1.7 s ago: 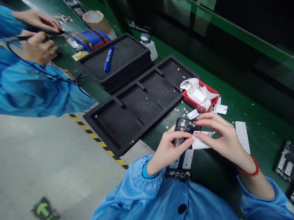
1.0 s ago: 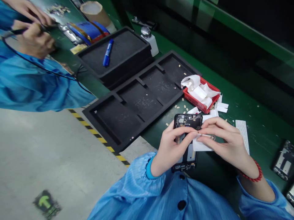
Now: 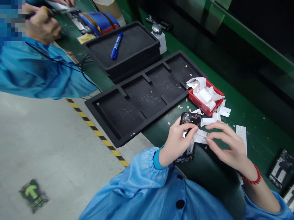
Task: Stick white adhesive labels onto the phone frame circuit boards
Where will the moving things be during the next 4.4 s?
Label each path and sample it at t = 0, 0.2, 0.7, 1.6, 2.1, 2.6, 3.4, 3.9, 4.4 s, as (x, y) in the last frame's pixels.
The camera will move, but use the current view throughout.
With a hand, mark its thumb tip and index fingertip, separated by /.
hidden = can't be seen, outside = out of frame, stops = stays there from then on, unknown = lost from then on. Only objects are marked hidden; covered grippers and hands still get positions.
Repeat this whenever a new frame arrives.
black phone frame with circuit board: (187, 138) (184, 133) (186, 139) (208, 130) (211, 125) (212, 124) (209, 125) (207, 126) (206, 127)
white label backing strip: (200, 137) (198, 130) (198, 130) (198, 130) (198, 130) (198, 130) hidden hidden hidden
left hand: (196, 127)/(199, 129) (189, 121)/(194, 118) (184, 117)/(198, 125) (208, 142)/(214, 107) (219, 139)/(216, 102) (212, 136)/(218, 101) (206, 135)/(217, 103) (206, 136)/(214, 105) (203, 140)/(210, 111)
right hand: (208, 139)/(208, 141) (212, 138)/(212, 141) (200, 135)/(199, 135) (210, 138)/(214, 142) (206, 140)/(212, 144) (206, 141)/(212, 145) (205, 145)/(210, 139) (206, 143)/(209, 146) (204, 151)/(237, 156)

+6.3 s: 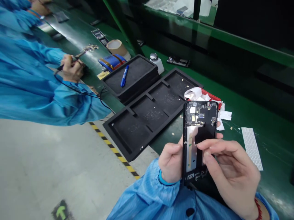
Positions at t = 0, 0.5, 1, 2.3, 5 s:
black phone frame with circuit board: (200, 141) (201, 132) (212, 129) (287, 156) hidden
left hand: (181, 141)/(200, 127) (201, 148)/(196, 114) (198, 127)/(198, 118) (230, 139)/(227, 136) unknown
right hand: (205, 155)/(208, 155) (200, 149)/(211, 151) (202, 155)/(218, 131) (276, 161)/outside unknown

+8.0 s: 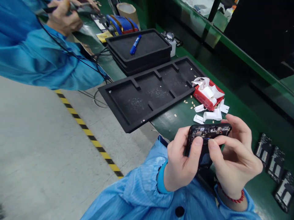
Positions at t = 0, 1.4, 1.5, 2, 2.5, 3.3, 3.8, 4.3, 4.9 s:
black phone frame with circuit board: (205, 145) (209, 144) (210, 144) (210, 145) (206, 146) (174, 134) (191, 142) (193, 143) (193, 145)
white label backing strip: (199, 119) (199, 119) (199, 119) (199, 119) (199, 119) (198, 120) (207, 136) (208, 138) (205, 135)
left hand: (199, 139)/(201, 133) (206, 137)/(205, 132) (206, 137)/(205, 132) (206, 139)/(206, 134) (202, 129)/(206, 126) (170, 119)/(173, 116) (202, 131)/(204, 134) (202, 132)/(205, 135) (198, 127)/(202, 131)
right hand: (208, 140)/(210, 146) (213, 139)/(216, 138) (211, 139)/(216, 138) (210, 138)/(217, 142) (207, 130)/(211, 132) (197, 116)/(197, 118) (205, 129)/(203, 128) (208, 133)/(207, 130) (205, 134)/(206, 135)

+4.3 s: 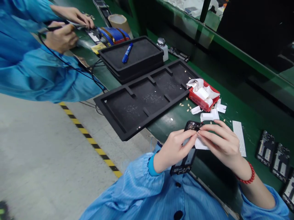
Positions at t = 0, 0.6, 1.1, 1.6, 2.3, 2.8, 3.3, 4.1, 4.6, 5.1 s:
black phone frame with circuit board: (187, 148) (188, 150) (179, 127) (196, 139) (202, 134) (201, 135) (200, 136) (204, 137) (206, 142) (199, 132)
white label backing strip: (201, 143) (198, 139) (196, 125) hidden hidden hidden hidden hidden hidden hidden
left hand: (196, 136)/(199, 138) (193, 131)/(197, 135) (176, 115)/(170, 106) (192, 137)/(208, 122) (208, 148)/(204, 109) (204, 143)/(205, 108) (199, 141)/(208, 117) (204, 146)/(216, 122) (180, 144)/(190, 136) (191, 138)/(208, 134)
right hand: (202, 136)/(200, 134) (200, 138)/(200, 139) (199, 142)/(201, 143) (199, 138)/(201, 142) (202, 142)/(204, 150) (201, 143)/(203, 149) (211, 146)/(210, 145) (201, 148)/(201, 148) (211, 157)/(225, 159) (208, 144)/(212, 147)

